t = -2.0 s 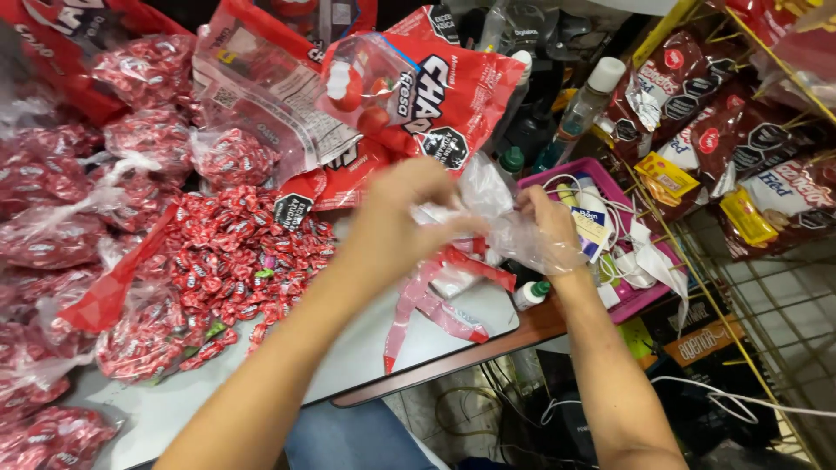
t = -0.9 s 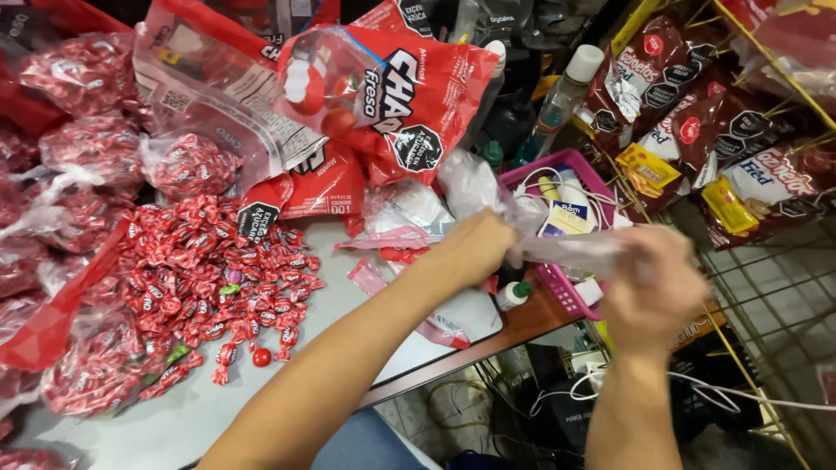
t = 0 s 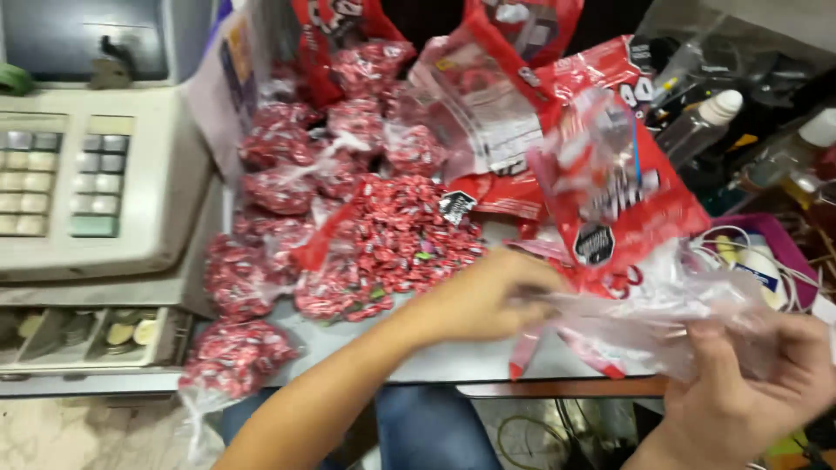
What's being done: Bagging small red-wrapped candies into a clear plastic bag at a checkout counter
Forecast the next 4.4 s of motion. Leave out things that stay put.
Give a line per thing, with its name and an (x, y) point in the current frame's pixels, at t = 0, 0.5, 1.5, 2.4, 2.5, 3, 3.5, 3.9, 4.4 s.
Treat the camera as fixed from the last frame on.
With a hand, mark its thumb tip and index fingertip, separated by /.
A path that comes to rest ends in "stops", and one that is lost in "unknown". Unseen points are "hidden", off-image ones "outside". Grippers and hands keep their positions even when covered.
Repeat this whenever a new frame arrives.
clear plastic bag: (653, 324) (511, 259) (510, 276) (424, 232) (433, 247) (418, 227) (380, 257) (401, 363) (414, 344)
red Chao Fresa pouch: (607, 189) (607, 189) (607, 189) (607, 189) (607, 189) (563, 223) (545, 177) (517, 104) (517, 104)
left hand: (549, 312)/(572, 309) (411, 210)/(424, 206) (425, 271)/(442, 238) (439, 264)/(408, 270) (435, 260)/(404, 269) (379, 239)/(408, 235) (364, 244)/(363, 230) (405, 365)/(423, 337) (438, 308)/(448, 306)
right hand: (700, 324)/(739, 334) (598, 267)/(643, 256) (607, 266)/(665, 249) (431, 271)/(465, 235) (452, 264)/(495, 235) (569, 241)/(621, 167) unknown

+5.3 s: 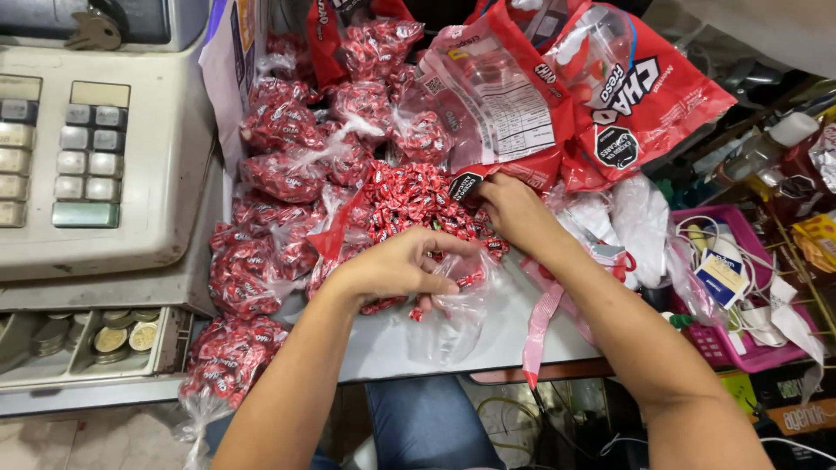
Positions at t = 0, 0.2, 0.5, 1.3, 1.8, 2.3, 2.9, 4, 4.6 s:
clear plastic bag: (455, 313) (450, 311) (457, 299) (456, 274) (511, 245) (488, 217) (589, 207) (528, 151) (488, 135)
red Chao Fresa pouch: (634, 89) (634, 89) (634, 89) (634, 89) (676, 178) (639, 196) (576, 229) stops
handful of red and green candies: hidden (490, 206) (474, 235) (468, 253) (512, 231) (485, 233) hidden hidden hidden
left hand: (457, 295)/(477, 255) (456, 292)/(474, 252) (463, 279)/(476, 232) (463, 269)/(476, 218) (504, 238)/(534, 182) (464, 205)/(506, 146) (565, 185)/(604, 111) (474, 137)/(518, 92) (461, 107)/(511, 56)
right hand: (488, 208)/(483, 198) (496, 216)/(495, 200) (496, 240)/(489, 231) (521, 237)/(515, 221) (695, 173)/(750, 132) (555, 311)/(618, 211) (557, 312)/(549, 277) (513, 281)/(488, 258) (489, 252)/(485, 217)

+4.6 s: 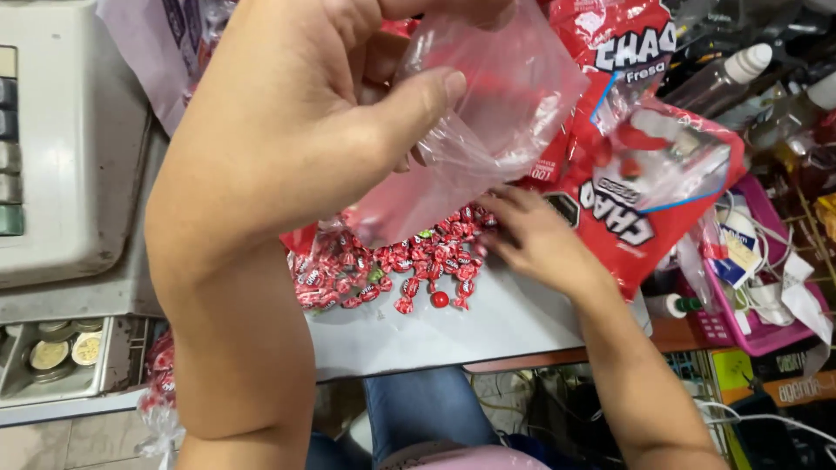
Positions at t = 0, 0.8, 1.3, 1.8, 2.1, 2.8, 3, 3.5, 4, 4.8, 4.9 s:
clear plastic bag: (477, 124) (458, 176) (454, 116) (423, 101) (436, 101) (424, 105) (427, 115) (446, 140) (425, 134) (416, 98) (435, 106)
handful of red candies: (486, 219) (595, 96) hidden hidden hidden hidden hidden hidden hidden hidden hidden
handful of red candies: hidden hidden hidden hidden (458, 182) (481, 163) (547, 90) (507, 52) hidden hidden hidden
handful of red candies: hidden hidden hidden hidden hidden hidden hidden hidden hidden (514, 133) (562, 83)
left hand: (441, 86)/(509, 13) (485, 153)/(522, 77) (461, 109)/(485, 6) (422, 80)/outside (429, 82)/outside (413, 78)/outside (432, 96)/(462, 6) (457, 120)/(500, 49) (466, 93)/(484, 25) (416, 60)/outside (440, 80)/outside
right hand: (483, 237)/(480, 197) (593, 99)/(618, 73) (518, 184)/(500, 172) (458, 167)/(448, 152) (449, 194)/(436, 167) (504, 160)/(492, 152) (563, 95)/(558, 86) outside (490, 23)/outside (501, 143)/(500, 115) (537, 113)/(547, 65)

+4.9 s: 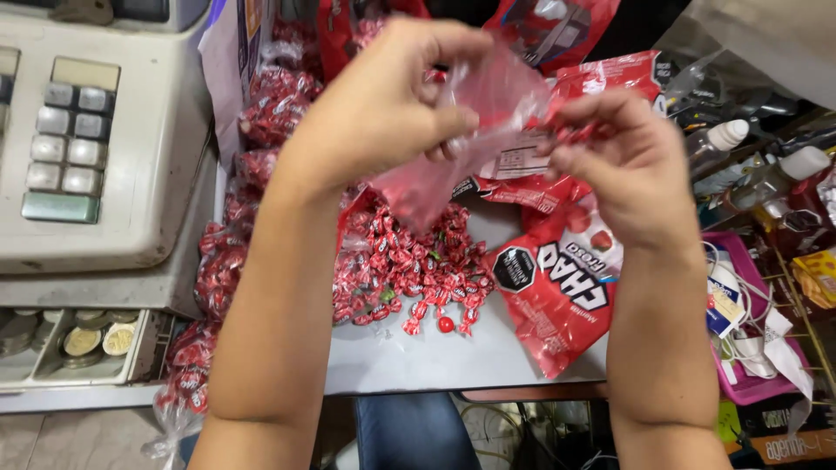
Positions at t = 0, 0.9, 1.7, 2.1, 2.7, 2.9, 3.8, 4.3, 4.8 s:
clear plastic bag: (464, 144) (463, 174) (447, 155) (454, 170) (437, 156) (435, 142) (445, 168) (453, 101) (432, 79)
handful of red candies: (572, 134) (548, 101) hidden hidden hidden hidden hidden hidden hidden
handful of red candies: hidden hidden (458, 232) (534, 98) hidden hidden hidden hidden hidden
left hand: (471, 123)/(497, 47) (498, 142)/(536, 92) (451, 109)/(455, 82) (488, 130)/(514, 58) (464, 108)/(482, 50) (456, 93)/(429, 75) (476, 123)/(509, 72) (443, 56)/(401, 78) (416, 55)/(437, 65)
right hand: (549, 158)/(560, 119) (523, 133)/(528, 66) (464, 233)/(451, 228) (547, 126)/(545, 97) (501, 160)/(518, 143) (432, 281)/(446, 238) (511, 92)/(487, 53) (409, 242)/(417, 190) (497, 172)/(486, 175)

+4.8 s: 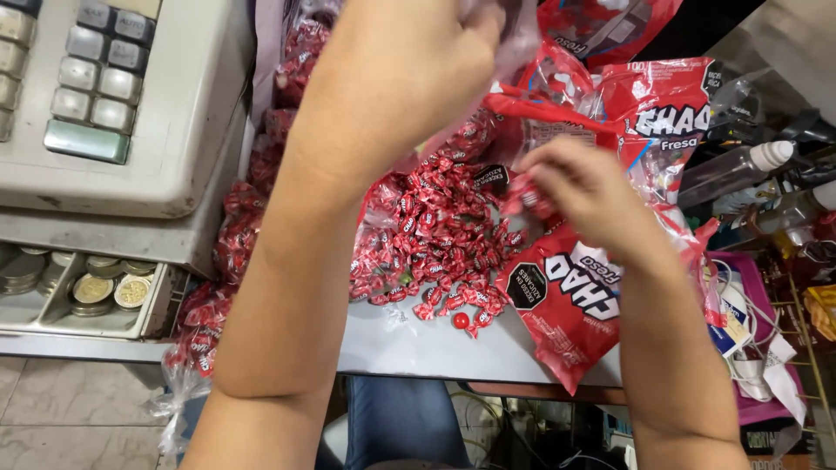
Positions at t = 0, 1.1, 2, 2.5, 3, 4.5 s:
clear plastic bag: (503, 59) (497, 164) (477, 136) (482, 158) (483, 164) (463, 163)
red Chao Fresa pouch: (585, 285) (585, 285) (585, 285) (585, 285) (585, 285) (747, 85)
handful of red candies: (522, 196) (614, 10) hidden hidden hidden hidden
handful of red candies: hidden hidden (482, 214) (614, 87) (578, 87) hidden
left hand: (493, 30)/(511, 44) (546, 118)/(590, 44) (516, 89)/(549, 9) (530, 126)/(567, 67) (537, 132)/(573, 46) (519, 116)/(535, 63)
right hand: (537, 168)/(524, 170) (615, 7)/outside (489, 215)/(476, 205) (625, 98)/(625, 74) (594, 84)/(588, 60) (691, 172)/(723, 135)

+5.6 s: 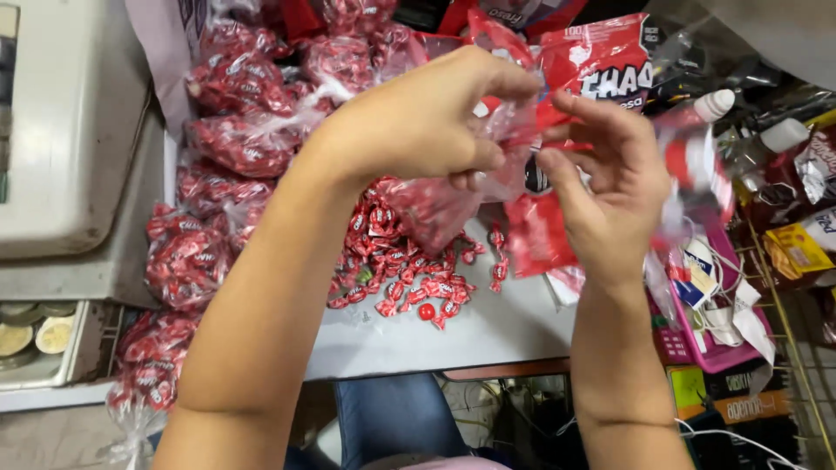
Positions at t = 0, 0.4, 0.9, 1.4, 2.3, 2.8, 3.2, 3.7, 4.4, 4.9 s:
clear plastic bag: (457, 189) (444, 178) (451, 172) (453, 178) (456, 189) (471, 186) (470, 188) (461, 228) (449, 323) (428, 418)
red Chao Fresa pouch: (640, 196) (613, 240) (612, 242) (742, 75) (630, 95) stops
left hand: (489, 161)/(541, 87) (490, 151)/(516, 108) (477, 146)/(518, 74) (477, 146)/(523, 99) (487, 164)/(534, 101) (474, 157)/(532, 115) (474, 166)/(531, 96) (521, 177)/(550, 181) (478, 279)/(530, 281) (430, 411)/(442, 421)
right hand: (544, 154)/(578, 120) (525, 297)/(512, 254) (551, 295)/(560, 211) (735, 127)/(736, 93) (535, 172)/(557, 167) (514, 229)/(517, 217) (570, 207)/(562, 203) (488, 208)/(527, 177) (509, 383)/(505, 378) (565, 402)/(524, 436)

